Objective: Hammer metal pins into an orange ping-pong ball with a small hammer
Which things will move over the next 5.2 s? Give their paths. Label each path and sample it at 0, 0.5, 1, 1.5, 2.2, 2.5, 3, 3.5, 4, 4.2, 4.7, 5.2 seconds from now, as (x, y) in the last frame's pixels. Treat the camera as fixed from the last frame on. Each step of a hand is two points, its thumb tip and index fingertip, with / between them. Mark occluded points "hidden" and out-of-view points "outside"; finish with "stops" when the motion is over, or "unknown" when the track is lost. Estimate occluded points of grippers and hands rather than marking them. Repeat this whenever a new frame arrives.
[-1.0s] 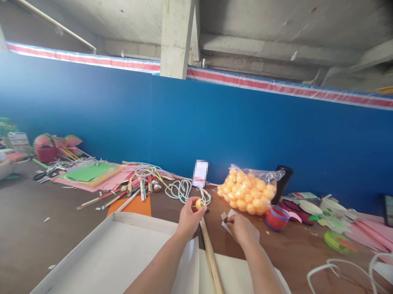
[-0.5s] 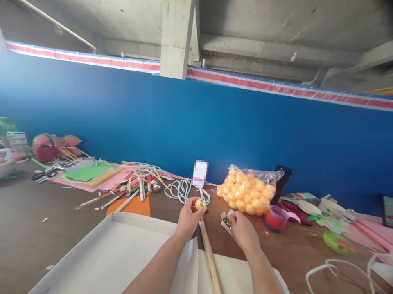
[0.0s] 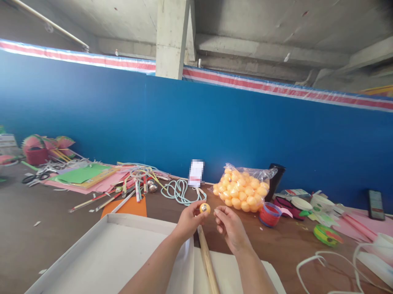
left hand: (208, 213)/(206, 202) (208, 217)/(208, 205) (209, 218)/(209, 205) (209, 219)/(209, 206) (209, 220)/(209, 207) (209, 221)/(209, 207) (210, 221)/(209, 208) (210, 222)/(209, 209) (210, 219)/(209, 206) (210, 220)/(209, 207) (211, 218)/(209, 207) (208, 217)/(208, 204)
right hand: (216, 210)/(216, 212) (214, 212)/(213, 213) (215, 213)/(214, 213) (215, 213)/(214, 213) (214, 214)/(214, 215) (214, 214)/(214, 216) (214, 214)/(216, 216) (213, 215)/(215, 216) (216, 211)/(214, 214) (211, 212)/(210, 211) (212, 211)/(210, 210) (211, 211)/(208, 208)

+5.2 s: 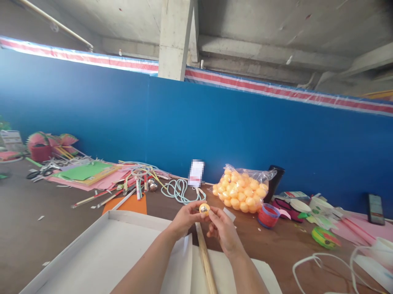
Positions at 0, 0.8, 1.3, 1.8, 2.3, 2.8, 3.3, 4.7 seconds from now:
orange ping-pong ball: (204, 210) (205, 212) (205, 212) (206, 210) (205, 209) (204, 210) (205, 210) (185, 202)
small wooden-handled hammer: (204, 254) (204, 254) (204, 254) (204, 254) (204, 254) (204, 254) (204, 254) (214, 235)
left hand: (206, 215)/(207, 203) (207, 219)/(208, 205) (208, 219)/(209, 204) (208, 215)/(206, 204) (205, 215)/(206, 201) (205, 214)/(206, 201) (206, 216)/(206, 201) (189, 203)/(185, 195)
right hand: (210, 210)/(207, 207) (208, 211)/(204, 210) (211, 208)/(205, 212) (211, 210)/(207, 209) (219, 208)/(216, 209) (228, 220)/(226, 218) (226, 220)/(222, 222) (209, 213)/(206, 207)

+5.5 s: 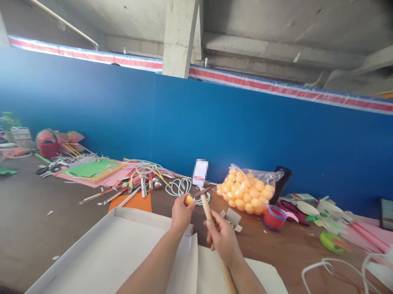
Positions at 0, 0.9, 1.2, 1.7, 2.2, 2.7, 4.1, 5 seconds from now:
small wooden-handled hammer: (216, 238) (215, 238) (214, 238) (212, 240) (216, 249) (205, 250) stops
left hand: (193, 201)/(189, 195) (194, 201)/(189, 195) (193, 201)/(189, 195) (192, 201)/(189, 195) (189, 198)/(185, 193) (191, 199)/(187, 194) (196, 201)/(192, 195) (201, 203)/(197, 197)
right hand: (207, 219)/(207, 208) (208, 219)/(206, 209) (208, 220)/(205, 210) (204, 223)/(204, 212) (207, 224)/(204, 226) (209, 225)/(205, 229) (232, 222)/(231, 227) (222, 211)/(221, 215)

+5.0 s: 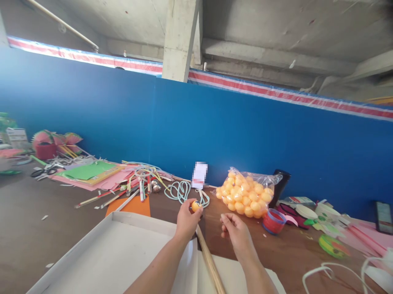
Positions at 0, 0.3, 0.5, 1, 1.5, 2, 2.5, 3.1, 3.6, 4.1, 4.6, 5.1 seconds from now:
orange ping-pong ball: (196, 207) (197, 207) (198, 207) (208, 211) (211, 215) (212, 215) (212, 217) stops
left hand: (201, 207)/(197, 201) (202, 207)/(198, 201) (204, 208)/(199, 201) (213, 217)/(208, 205) (217, 221)/(213, 208) (215, 224)/(214, 208) (214, 225)/(214, 209) (214, 227)/(216, 210) stops

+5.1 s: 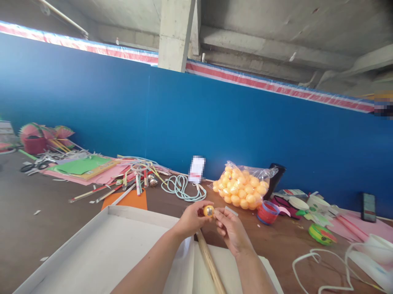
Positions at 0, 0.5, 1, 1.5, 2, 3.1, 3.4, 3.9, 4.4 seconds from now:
orange ping-pong ball: (209, 211) (209, 211) (208, 212) (209, 214) (199, 201) (189, 195) stops
small wooden-handled hammer: (208, 255) (208, 255) (208, 255) (208, 255) (204, 247) (213, 229) stops
left hand: (211, 220)/(212, 205) (211, 220)/(212, 205) (210, 221)/(212, 205) (210, 222)/(213, 207) (203, 207)/(202, 194) (194, 199)/(190, 190) (193, 199)/(189, 190) stops
right hand: (216, 211)/(215, 213) (217, 211)/(216, 213) (215, 211)/(215, 214) (215, 212)/(217, 216) (202, 231)/(207, 229) (210, 220)/(209, 209) stops

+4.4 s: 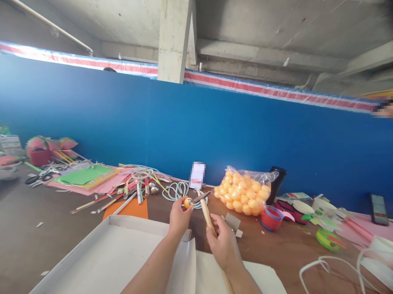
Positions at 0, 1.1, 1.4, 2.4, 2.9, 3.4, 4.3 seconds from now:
orange ping-pong ball: (188, 203) (186, 201) (193, 203) (195, 202) (193, 201) (196, 203) (199, 206)
right hand: (211, 227)/(208, 214) (209, 231)/(205, 225) (206, 228)/(203, 227) (208, 186)/(205, 172) (226, 194)/(223, 194) (232, 223)/(229, 227) (231, 225)/(229, 232)

